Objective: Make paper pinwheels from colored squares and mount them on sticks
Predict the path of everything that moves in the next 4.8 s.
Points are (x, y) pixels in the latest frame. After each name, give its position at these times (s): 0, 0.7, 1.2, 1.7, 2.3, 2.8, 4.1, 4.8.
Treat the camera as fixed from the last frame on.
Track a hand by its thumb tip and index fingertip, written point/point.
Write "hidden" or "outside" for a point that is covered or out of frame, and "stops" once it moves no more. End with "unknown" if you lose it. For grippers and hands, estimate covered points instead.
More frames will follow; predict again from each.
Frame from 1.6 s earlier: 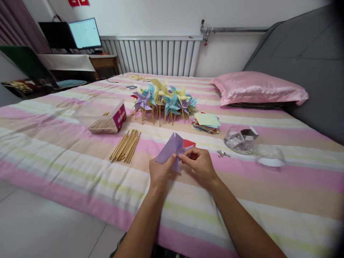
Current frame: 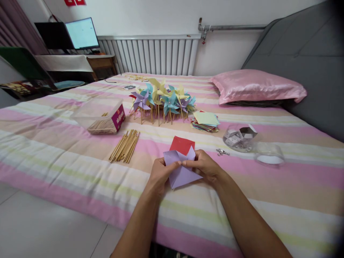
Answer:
purple paper pinwheel: (180, 166) (174, 159) (163, 154) (166, 153) (170, 152) (171, 153) (175, 154) (181, 166)
left hand: (184, 162)/(182, 162) (176, 156)/(174, 157) (164, 150)/(161, 149) (169, 152)/(167, 154) (174, 152)/(172, 153) (175, 153)/(173, 153) (178, 154)/(176, 155) (186, 166)/(182, 169)
right hand: (181, 163)/(188, 165) (181, 157)/(180, 152) (177, 166)/(170, 161) (173, 159)/(174, 162) (178, 154)/(179, 158) (176, 154)/(178, 158) (178, 153)/(182, 157) (183, 166)/(188, 165)

